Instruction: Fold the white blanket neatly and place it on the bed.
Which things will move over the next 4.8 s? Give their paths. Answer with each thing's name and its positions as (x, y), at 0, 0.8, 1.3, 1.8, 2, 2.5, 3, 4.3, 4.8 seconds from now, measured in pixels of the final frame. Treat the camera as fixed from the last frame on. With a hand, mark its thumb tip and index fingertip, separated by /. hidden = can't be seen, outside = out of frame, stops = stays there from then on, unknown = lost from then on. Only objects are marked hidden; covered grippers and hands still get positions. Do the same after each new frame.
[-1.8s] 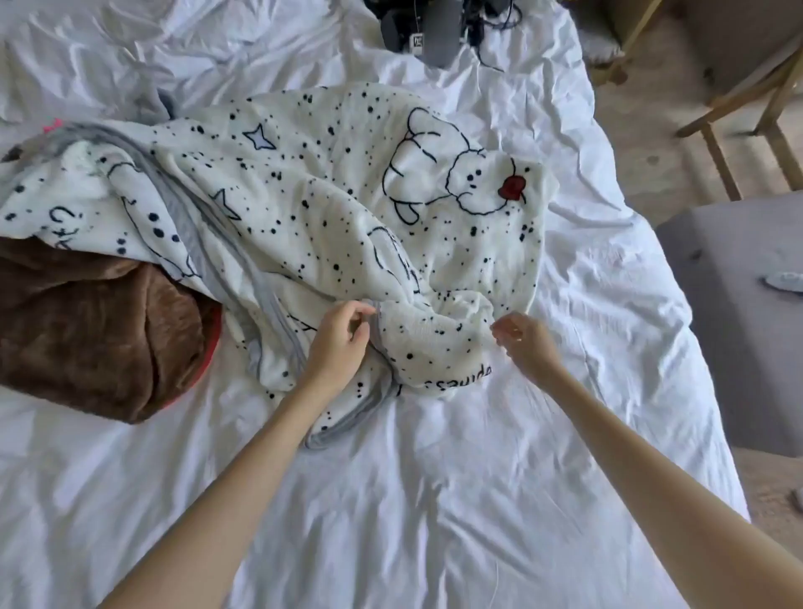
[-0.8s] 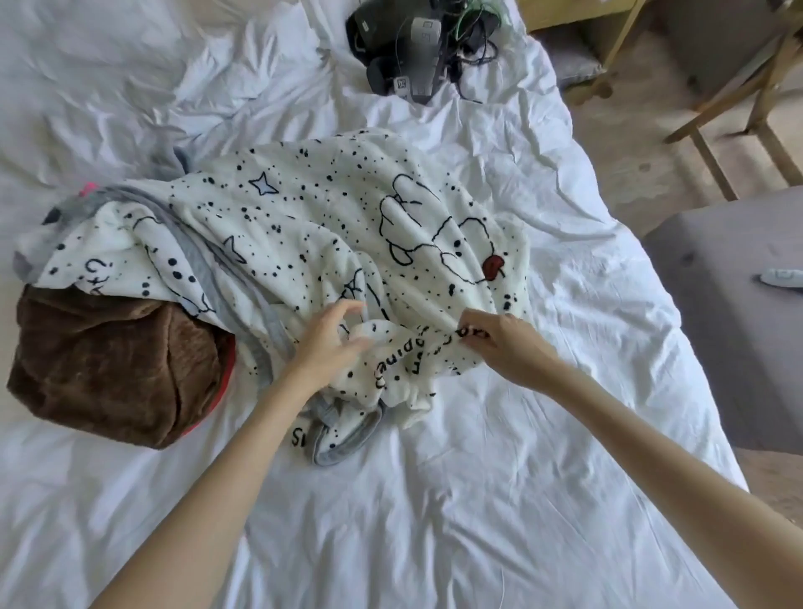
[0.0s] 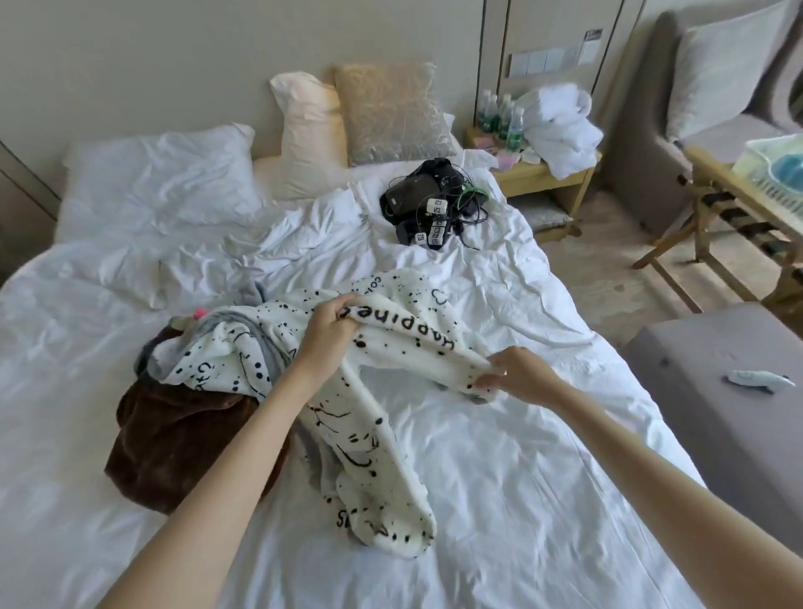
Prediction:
white dog-print blanket with gray trim: (351, 370) (350, 391) (334, 376) (316, 356) (351, 338) (342, 99) (430, 400) (401, 491) (391, 504)
left hand: (358, 321)/(384, 300) (383, 295)/(389, 302) (302, 230)/(312, 239) (234, 233)/(242, 238) (224, 171)/(233, 179) unknown
right hand: (476, 384)/(491, 385) (385, 282)/(386, 278) (451, 366)/(452, 369) (493, 343)/(498, 348) (503, 231)/(493, 235) unknown

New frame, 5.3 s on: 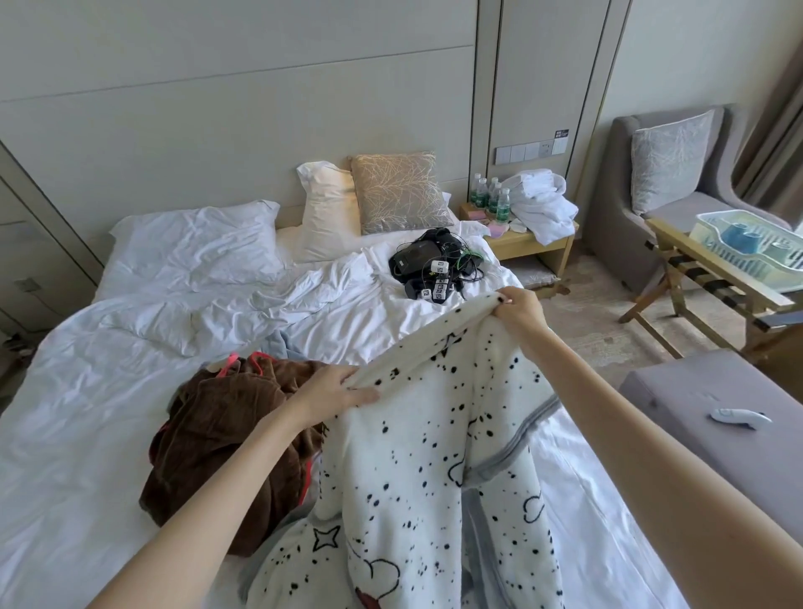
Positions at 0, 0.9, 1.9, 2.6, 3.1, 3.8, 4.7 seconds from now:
white dog-print blanket with gray trim: (420, 477) (416, 475) (439, 503) (437, 491) (419, 497) (417, 499) (368, 483)
left hand: (383, 391)/(376, 384) (367, 367)/(369, 359) (443, 355)/(447, 359) (392, 345)/(378, 336) (422, 321)/(415, 314) (400, 321)/(394, 314) (235, 317)/(233, 316)
right hand: (506, 312)/(487, 300) (466, 326)/(452, 324) (464, 360)/(466, 344) (493, 329)/(487, 315) (441, 331)/(436, 327) (429, 366)/(410, 339) (419, 409)/(443, 408)

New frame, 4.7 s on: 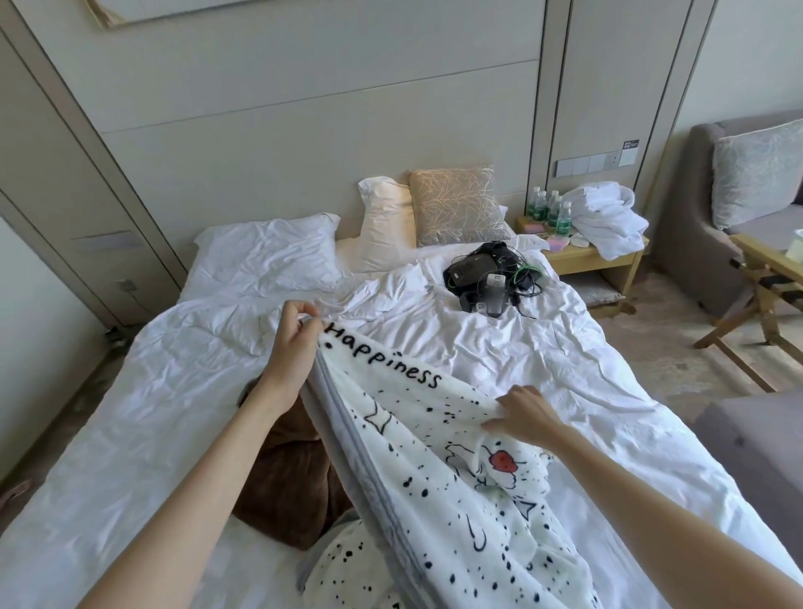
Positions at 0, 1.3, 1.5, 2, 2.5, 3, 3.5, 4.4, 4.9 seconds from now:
white dog-print blanket with gray trim: (433, 490) (450, 477) (446, 467) (453, 473) (450, 479) (448, 483) (436, 507) outside hidden
left hand: (319, 321)/(318, 320) (404, 319)/(384, 316) (369, 330)/(355, 328) (359, 361)/(349, 363) (347, 371)/(342, 368) (357, 395)/(352, 395) (353, 381)/(352, 386) (394, 227)/(416, 242) unknown
right hand: (481, 422)/(507, 423) (501, 415)/(506, 419) (553, 409)/(559, 411) (609, 385)/(592, 367) (585, 398)/(573, 384) (612, 360)/(599, 348) (654, 444)/(640, 438) unknown

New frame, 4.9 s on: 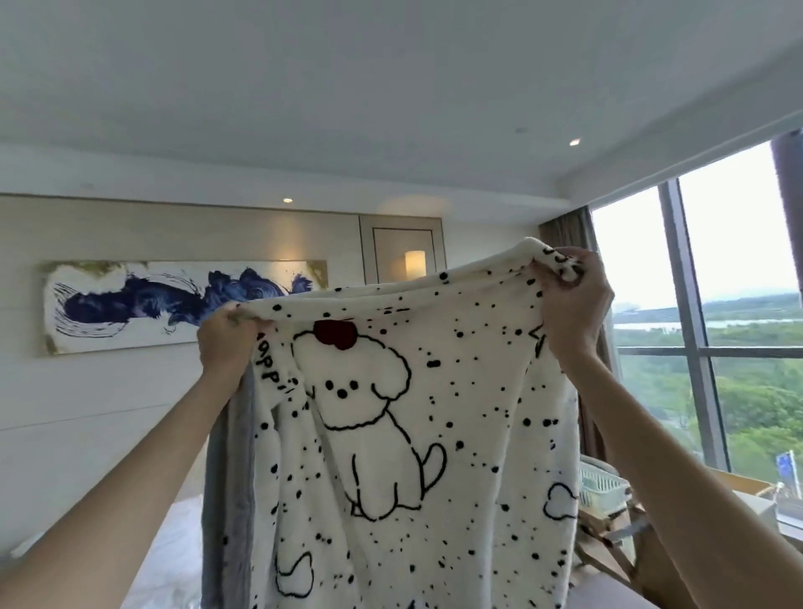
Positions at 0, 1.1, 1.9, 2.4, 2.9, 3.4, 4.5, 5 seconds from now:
white dog-print blanket with gray trim: (395, 452) outside outside outside outside outside outside outside
left hand: (256, 316)/(256, 320) (349, 576)/(332, 575) outside (429, 604)/(418, 608) outside outside outside outside
right hand: (534, 265)/(553, 258) (501, 559)/(508, 562) (476, 601)/(470, 588) outside outside outside outside outside

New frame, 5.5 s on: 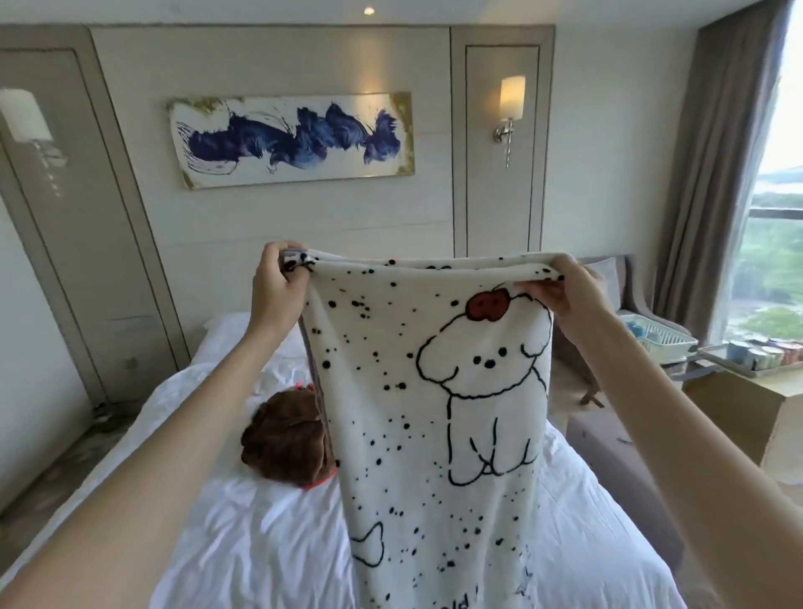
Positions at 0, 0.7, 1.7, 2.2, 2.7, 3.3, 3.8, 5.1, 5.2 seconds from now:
white dog-print blanket with gray trim: (433, 452) outside (408, 389) (427, 414) (428, 444) (427, 490) (430, 502) (433, 521) (434, 521)
left hand: (300, 266)/(302, 248) (237, 393)/(244, 373) (355, 314)/(353, 314) (379, 364)/(378, 366) (390, 394)/(391, 407) (389, 487)/(382, 494) (393, 575)/(379, 582) outside outside
right hand: (543, 265)/(535, 267) (551, 407)/(539, 405) (462, 321)/(457, 319) (458, 362)/(461, 368) (453, 398)/(457, 408) (464, 497)/(480, 492) (478, 578)/(495, 579) outside outside/(520, 608)

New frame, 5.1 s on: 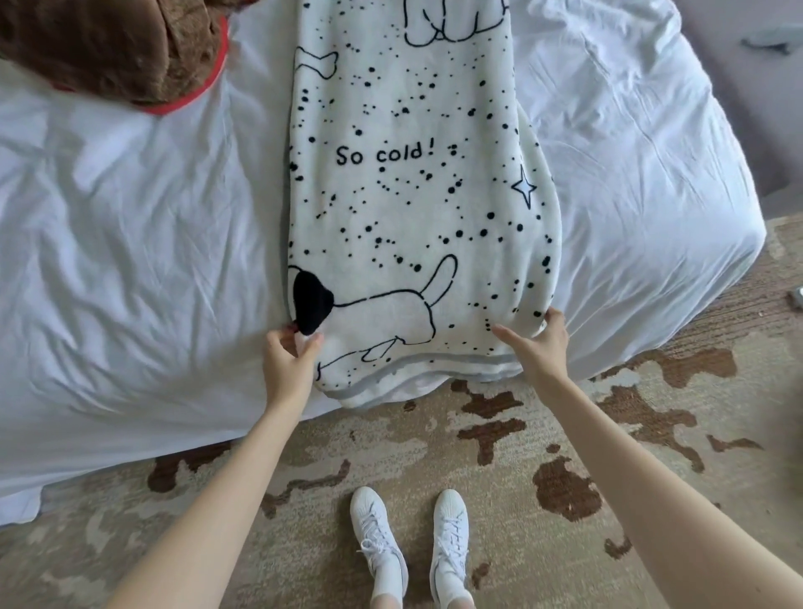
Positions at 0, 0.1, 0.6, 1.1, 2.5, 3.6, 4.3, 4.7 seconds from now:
white dog-print blanket with gray trim: (414, 176) (416, 175) (417, 189) (418, 205) (442, 148) (407, 55) (403, 34) (406, 40)
left hand: (320, 332)/(300, 333) (330, 329)/(296, 327) (344, 334)/(319, 333) (377, 357)/(361, 353) (326, 340)/(336, 351) (347, 202)/(332, 126) (341, 100)/(325, 117) (359, 133)/(344, 119)
right hand: (492, 325)/(543, 305) (490, 321)/(544, 298) (483, 346)/(494, 330) (490, 388)/(492, 383) (630, 331)/(625, 338) (505, 190)/(503, 134) (455, 101)/(469, 108) (453, 132)/(464, 127)

